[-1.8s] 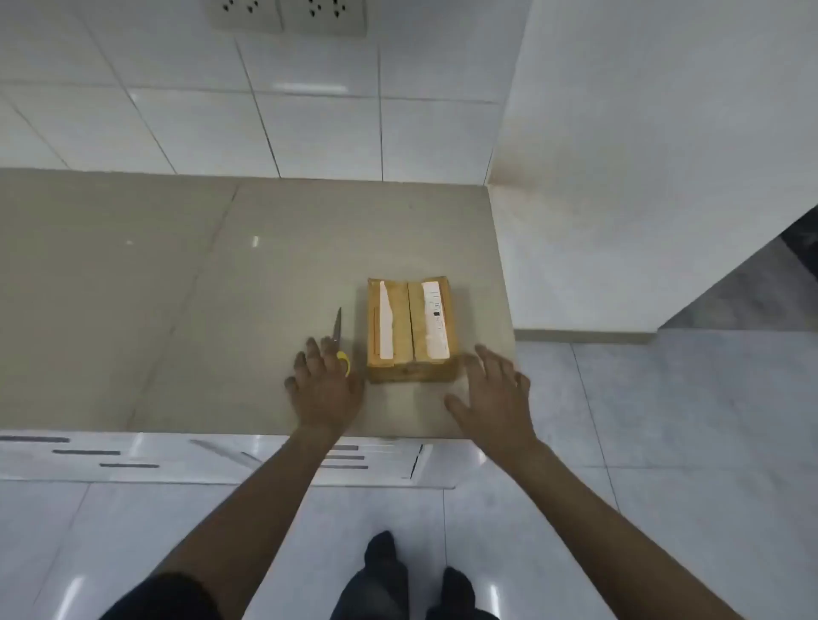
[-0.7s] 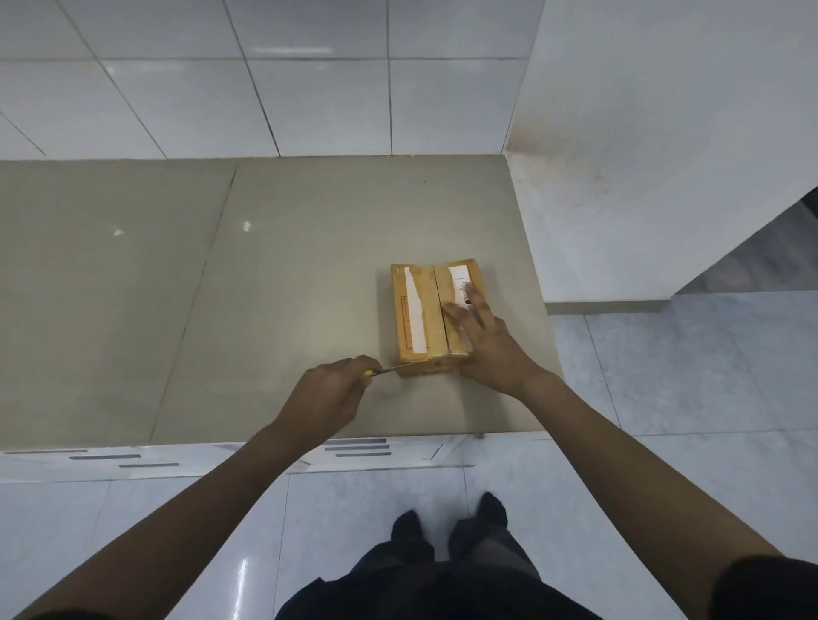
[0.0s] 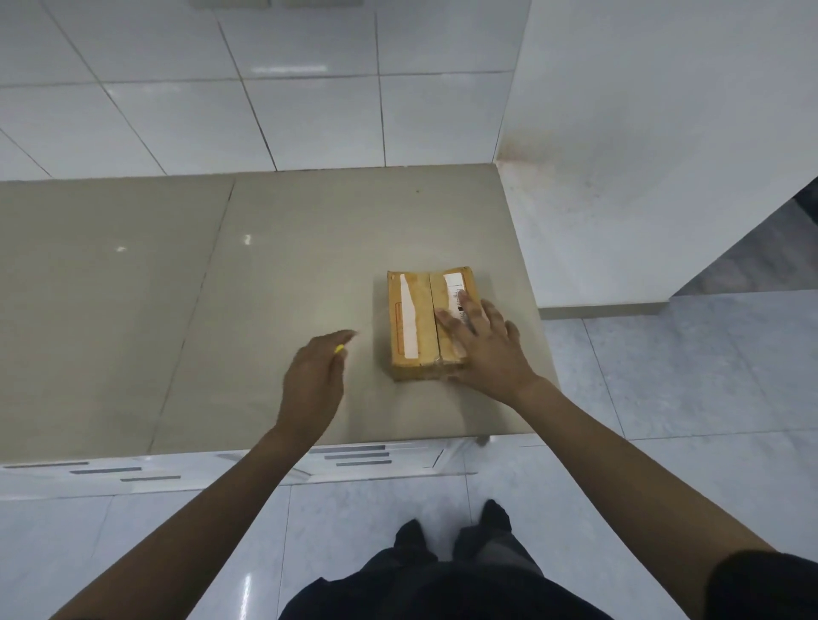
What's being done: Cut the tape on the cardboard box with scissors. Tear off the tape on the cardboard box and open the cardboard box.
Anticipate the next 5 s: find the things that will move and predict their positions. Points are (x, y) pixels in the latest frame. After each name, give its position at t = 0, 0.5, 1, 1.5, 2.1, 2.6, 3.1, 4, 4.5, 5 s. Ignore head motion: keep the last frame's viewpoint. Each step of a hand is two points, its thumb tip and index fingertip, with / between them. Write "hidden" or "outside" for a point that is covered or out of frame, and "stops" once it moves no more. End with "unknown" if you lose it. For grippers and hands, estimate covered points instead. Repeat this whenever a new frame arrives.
brown cardboard box: (433, 322) (436, 336) (431, 348) (436, 367) (446, 362) (442, 364) (440, 359) (419, 353) (423, 346) (431, 347)
yellow-handled scissors: (341, 346) (331, 373) stops
clear tape strip: (433, 317) (433, 317) (428, 350) (476, 337) (548, 311) (554, 311) (629, 313) (561, 376) stops
left hand: (336, 351)/(346, 333) (378, 362)/(379, 342) (384, 356)/(385, 327) (458, 399)/(428, 333) (460, 397)/(425, 335) (449, 405)/(424, 336) (450, 397)/(425, 333) (452, 371)/(403, 335) (396, 314)/(350, 297) (370, 352)/(379, 326)
right hand: (436, 371)/(442, 310) (435, 390)/(434, 377) (429, 368)/(436, 371) (497, 328)/(494, 330) (631, 290)/(623, 283) (661, 289)/(653, 281) (740, 306)/(738, 294) (466, 415)/(478, 396) (417, 367)/(461, 317) (493, 349)/(491, 329)

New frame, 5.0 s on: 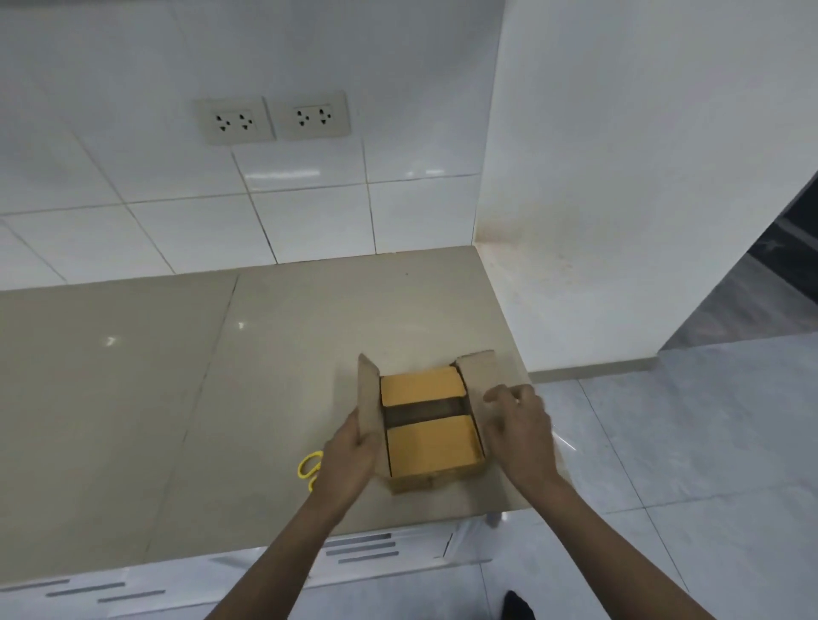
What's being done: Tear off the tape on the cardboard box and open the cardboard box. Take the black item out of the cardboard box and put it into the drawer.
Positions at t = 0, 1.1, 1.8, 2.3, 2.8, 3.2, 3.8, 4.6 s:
brown cardboard box: (429, 423) (424, 420) (426, 389) (427, 388) (426, 386) stops
black rectangular item: hidden (415, 389) (416, 360) (418, 368) (417, 377) (380, 464) (358, 493) (362, 485)
white drawer: (357, 539) (357, 539) (357, 539) (357, 539) (357, 539) (357, 539) (357, 539) (319, 581)
left hand: (372, 432)/(379, 405) (420, 483)/(373, 400) (425, 438)/(379, 367) (423, 439)/(378, 367) (423, 445)/(374, 372) (346, 501)/(336, 453) (314, 591)/(351, 593) (323, 571)/(370, 571)
right hand: (490, 420)/(485, 401) (448, 378)/(438, 344) (437, 388)/(433, 348) (431, 388)/(438, 349) (428, 396)/(442, 368) (401, 483)/(406, 443) (377, 507)/(381, 474) (381, 495)/(383, 461)

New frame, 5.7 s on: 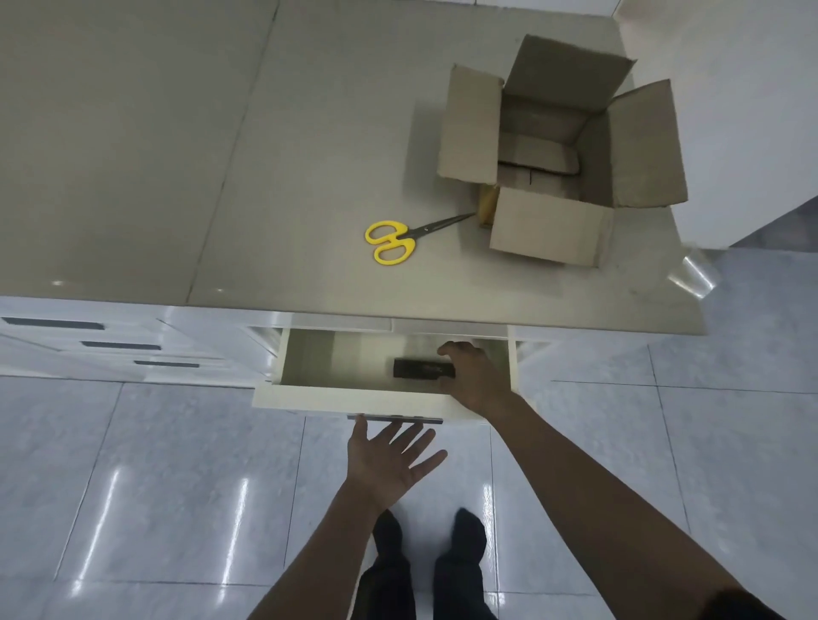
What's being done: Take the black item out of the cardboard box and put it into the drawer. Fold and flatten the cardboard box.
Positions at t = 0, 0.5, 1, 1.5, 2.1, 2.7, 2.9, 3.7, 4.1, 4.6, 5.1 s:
brown cardboard box: (552, 159) (552, 159) (552, 159) (552, 159) (562, 139) (577, 119) (577, 125) (562, 126) (561, 131) (557, 127) (570, 105)
yellow-handled scissors: (410, 235) (410, 235) (410, 235) (410, 235) (443, 227) (445, 206) (433, 221) (461, 73) (504, 89) (484, 202) (450, 253)
black rectangular item: (424, 369) (429, 348) hidden hidden hidden hidden hidden hidden hidden hidden hidden
white drawer: (390, 399) (391, 383) (400, 343) (395, 351) stops
clear tape strip: hidden hidden hidden hidden hidden (594, 142) (588, 134) (590, 122) stops
left hand: (374, 411)/(416, 417) (372, 387)/(418, 389) (388, 322)/(423, 318) (467, 350)/(471, 363) (400, 268)/(412, 248) (412, 226)/(411, 220) (391, 249)/(404, 229) (481, 46)/(475, 64) (540, 70)/(516, 85) (493, 200)/(477, 196) (503, 122)/(531, 67)
right hand: (443, 377)/(440, 352) (437, 342)/(452, 284) (438, 342)/(450, 275) (496, 311)/(507, 263) (584, 224)/(566, 191) (612, 74)/(587, 47) (611, 58)/(584, 60) (585, 153)/(586, 44) (590, 153)/(572, 60) (586, 149)/(575, 50) (591, 107)/(590, 97)

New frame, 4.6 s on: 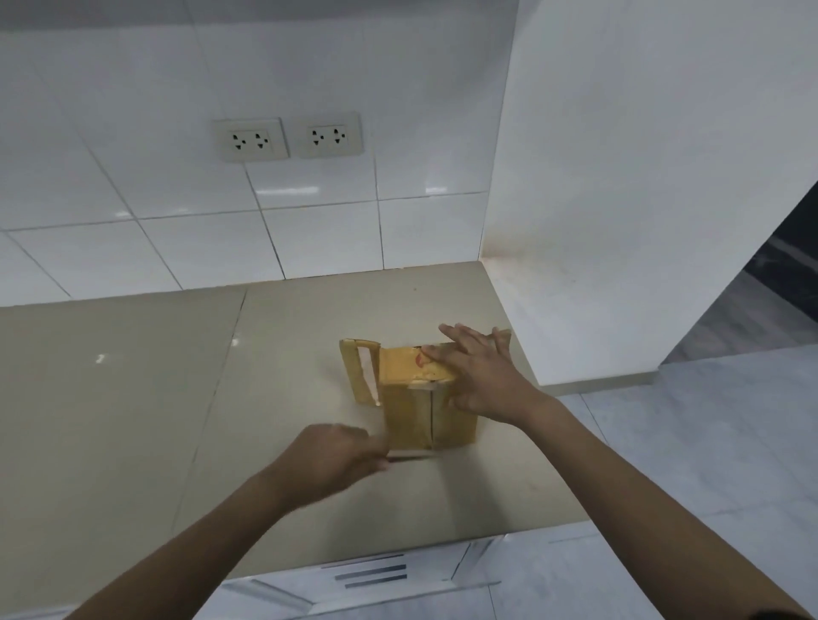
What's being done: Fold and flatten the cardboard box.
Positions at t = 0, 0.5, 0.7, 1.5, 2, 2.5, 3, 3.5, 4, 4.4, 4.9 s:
brown cardboard box: (427, 394) (424, 392) (422, 395) (430, 395) (436, 390) (444, 385) (438, 389) (420, 378) (399, 389) (393, 391) (405, 375)
yellow-handled scissors: (386, 458) (380, 484) stops
clear tape strip: (431, 415) (431, 415) (424, 416) (429, 433) (540, 408) (555, 396) stops
left hand: (386, 466)/(378, 459) (379, 418)/(390, 381) (417, 368)/(436, 343) (430, 385)/(430, 347) (445, 381)/(433, 350) (452, 374)/(435, 344) (446, 400)/(429, 335) (408, 447)/(412, 341) (350, 404)/(373, 350) (389, 435)/(390, 362) (362, 434)/(358, 381)
right hand: (452, 401)/(425, 346) (438, 390)/(437, 381) (441, 396)/(434, 393) (470, 378)/(468, 381) (559, 405)/(572, 400) (544, 411)/(570, 406) (475, 400)/(476, 380) (454, 404)/(465, 370) (483, 377)/(473, 386) (468, 386)/(462, 384) (455, 397)/(433, 368)

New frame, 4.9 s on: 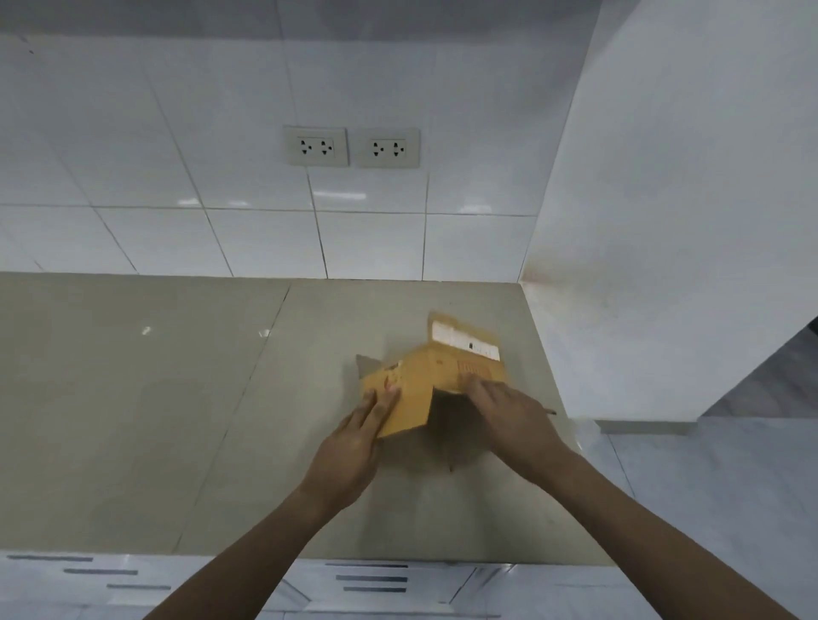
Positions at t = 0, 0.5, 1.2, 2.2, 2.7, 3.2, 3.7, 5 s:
brown cardboard box: (435, 386) (428, 437) (426, 435) (428, 434) (467, 452) (619, 483) (794, 496) (642, 427)
left hand: (385, 437)/(388, 385) (394, 489)/(377, 450) (429, 478)/(415, 411) (360, 398)/(356, 401) (384, 401)/(384, 408) (525, 421)/(527, 426) (698, 421)/(671, 412) (606, 411)/(606, 417)
right hand: (481, 415)/(463, 383) (431, 470)/(430, 454) (423, 463)/(426, 416) (488, 417)/(509, 390) (537, 435)/(558, 407) (710, 472)/(720, 442) outside (676, 416)/(672, 409)

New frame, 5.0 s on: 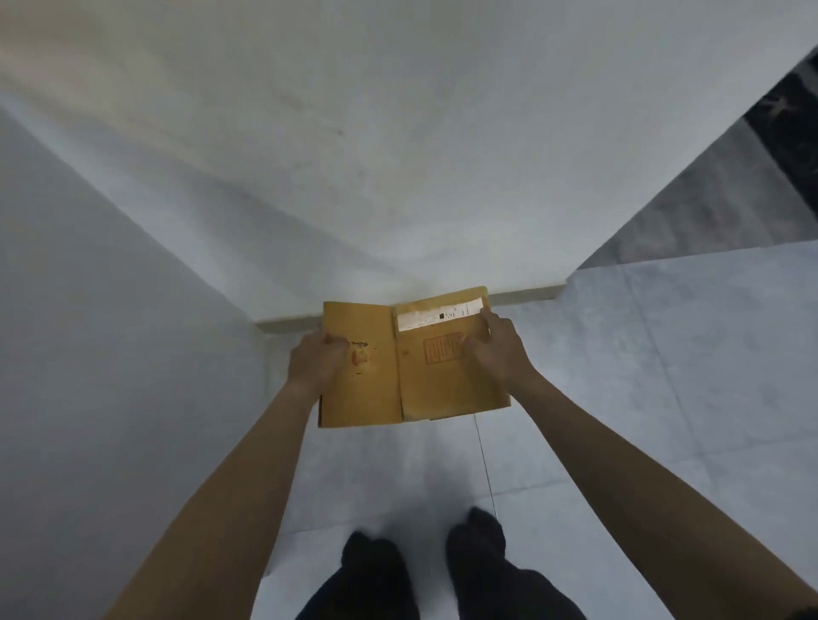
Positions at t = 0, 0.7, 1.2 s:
left hand: (341, 340)/(348, 347) (380, 374)/(368, 356) (390, 361)/(375, 343)
right hand: (465, 333)/(470, 314) (429, 363)/(439, 338) (423, 351)/(432, 331)

